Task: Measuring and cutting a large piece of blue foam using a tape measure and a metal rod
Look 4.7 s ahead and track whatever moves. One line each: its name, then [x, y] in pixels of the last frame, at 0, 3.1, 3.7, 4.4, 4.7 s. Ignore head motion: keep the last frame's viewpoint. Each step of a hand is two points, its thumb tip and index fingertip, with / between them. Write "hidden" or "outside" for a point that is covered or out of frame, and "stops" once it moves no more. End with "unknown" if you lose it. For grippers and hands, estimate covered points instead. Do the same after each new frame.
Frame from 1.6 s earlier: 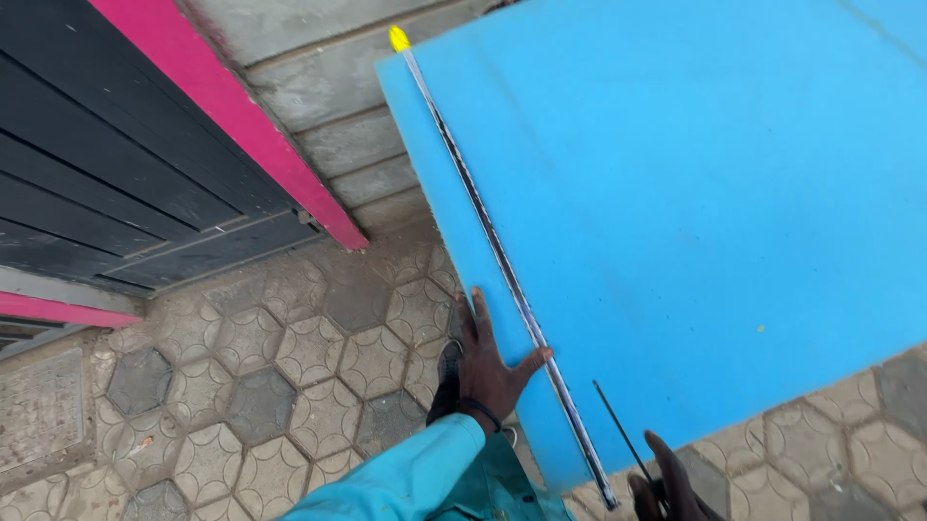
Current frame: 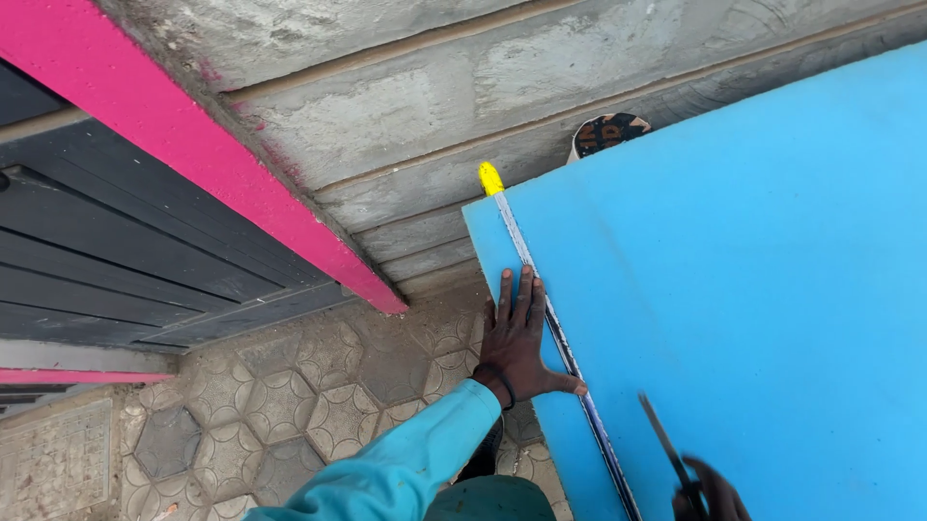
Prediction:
yellow tape measure: [491, 179] [549, 171] [738, 368] [760, 330] [760, 330]
thin metal hacksaw blade: [671, 452] [668, 483] [751, 456] [609, 388] [546, 312]
left hand: [589, 392]/[540, 279] [560, 177]/[545, 167] [742, 371]/[732, 341] [612, 338]/[622, 369] [505, 232]/[514, 237]
right hand: [668, 469]/[674, 425] [635, 511]/outside [704, 470]/[705, 475] [603, 444]/[602, 416] [583, 411]/[570, 393]

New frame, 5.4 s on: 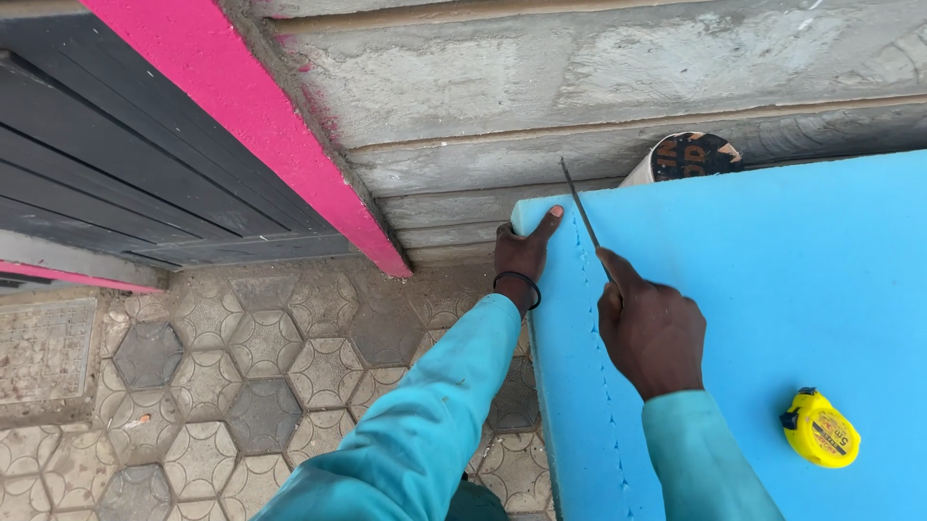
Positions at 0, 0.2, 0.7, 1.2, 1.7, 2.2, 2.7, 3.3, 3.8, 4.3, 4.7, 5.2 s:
thin metal hacksaw blade: [588, 224] [573, 204] [602, 254] [607, 280] [614, 307] [594, 280] [627, 340] [626, 387] [656, 458] [641, 335] [619, 328] [610, 353]
large blue foam sheet: [753, 340] [753, 340] [753, 340] [753, 340] [753, 340] [753, 340] [753, 340] [753, 340] [753, 340] [833, 341] [802, 344] [799, 342]
left hand: [563, 204]/[524, 225] [563, 206]/[523, 226] [560, 209]/[522, 227] [557, 216]/[526, 230] [556, 214]/[524, 228] [581, 278]/[536, 282] [574, 283]/[529, 287] [576, 290]/[531, 283] [565, 320]/[505, 301] [592, 341]/[560, 349] [587, 335]/[555, 347] [580, 334]/[546, 344]
right hand: [618, 291]/[603, 256] [608, 263]/[594, 232] [640, 291]/[620, 262] [637, 309]/[609, 277] [643, 338]/[615, 306] [611, 294]/[600, 281] [662, 366]/[649, 346] [649, 406]/[636, 385] [716, 507]/[682, 473] [680, 358]/[663, 339] [634, 326]/[626, 322] [622, 362]/[614, 355]

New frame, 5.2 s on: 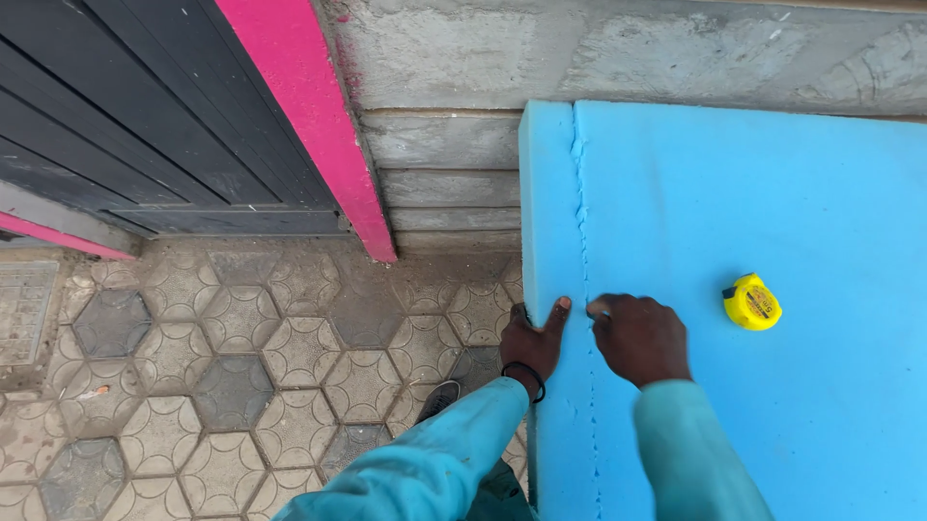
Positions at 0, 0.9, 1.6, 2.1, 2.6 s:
thin metal hacksaw blade: [594, 311] [619, 413] [598, 416] [630, 495] outside
large blue foam sheet: [753, 326] [777, 347] stops
long blue foam strip: [553, 289] [554, 310] [553, 346] [557, 376] [559, 396]
left hand: [567, 295]/[532, 311] [561, 303]/[527, 306] [570, 396]/[539, 377] [578, 461]/[524, 419] [582, 465]/[530, 420]
right hand: [605, 318]/[596, 314] [645, 437]/[625, 418] [612, 421]/[604, 420] outside/[647, 505] outside

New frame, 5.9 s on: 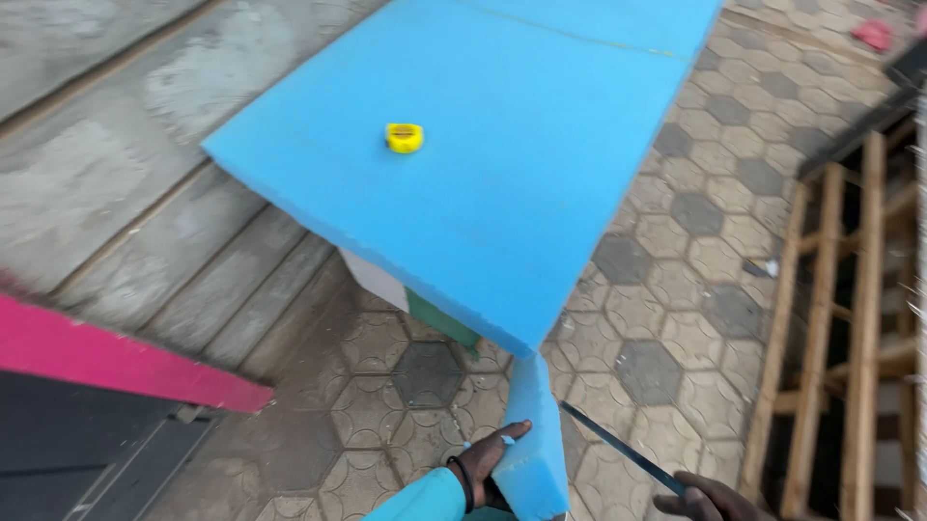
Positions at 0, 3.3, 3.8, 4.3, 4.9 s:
thin metal hacksaw blade: hidden [616, 434] [490, 246] [356, 132] [269, 164]
left hand: [530, 416]/[538, 439] [512, 430]/[523, 448] [339, 394]/[345, 377] [299, 293]/[327, 296] [333, 231]/[337, 225]

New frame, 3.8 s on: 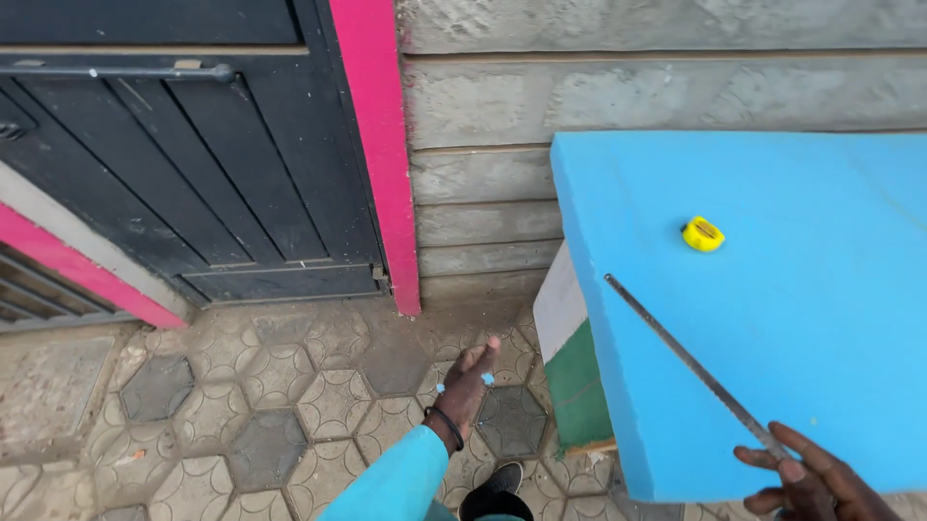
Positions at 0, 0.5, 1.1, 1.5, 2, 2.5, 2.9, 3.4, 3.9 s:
thin metal hacksaw blade: [698, 369] [681, 197] [591, 174] [580, 189] [576, 194] [580, 209] [589, 204] [591, 197] [597, 206]
left hand: [491, 342]/[494, 341] [522, 265]/[529, 285] [571, 252]/[578, 251] [576, 244]/[578, 250] [568, 243]/[575, 243] [571, 255]/[577, 252] [570, 255]/[576, 251] [564, 250]/[570, 250] [560, 248]/[564, 248]
right hand: [785, 467]/[774, 427] [727, 207]/[716, 198] [623, 159]/[620, 166] [608, 174]/[606, 184] [590, 180]/[600, 192] [592, 195]/[595, 209] [604, 188]/[605, 201] [603, 178]/[607, 191] [611, 192]/[619, 205]

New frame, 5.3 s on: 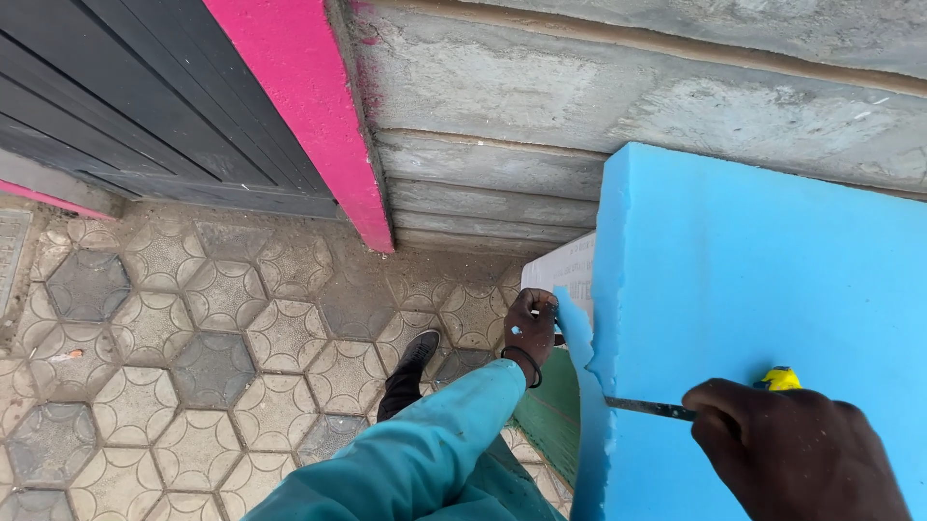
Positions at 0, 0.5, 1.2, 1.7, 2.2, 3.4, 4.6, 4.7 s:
thin metal hacksaw blade: [652, 408] [647, 429] [611, 414] [611, 436] [729, 358] [725, 448] outside outside
small blue foam scrap: [575, 326] [554, 300] [553, 396] [556, 396] [529, 317] [676, 464] outside outside
left hand: [547, 302]/[553, 301] [530, 285]/[537, 288] [587, 378]/[580, 369] [587, 372]/[579, 366] [523, 292]/[531, 282] [753, 418]/[742, 436] outside outside
right hand: [696, 414]/[693, 425] [686, 440]/[677, 444] [629, 411]/[627, 425] [637, 444]/[629, 448] [861, 438]/[830, 407] outside/[675, 512] outside outside

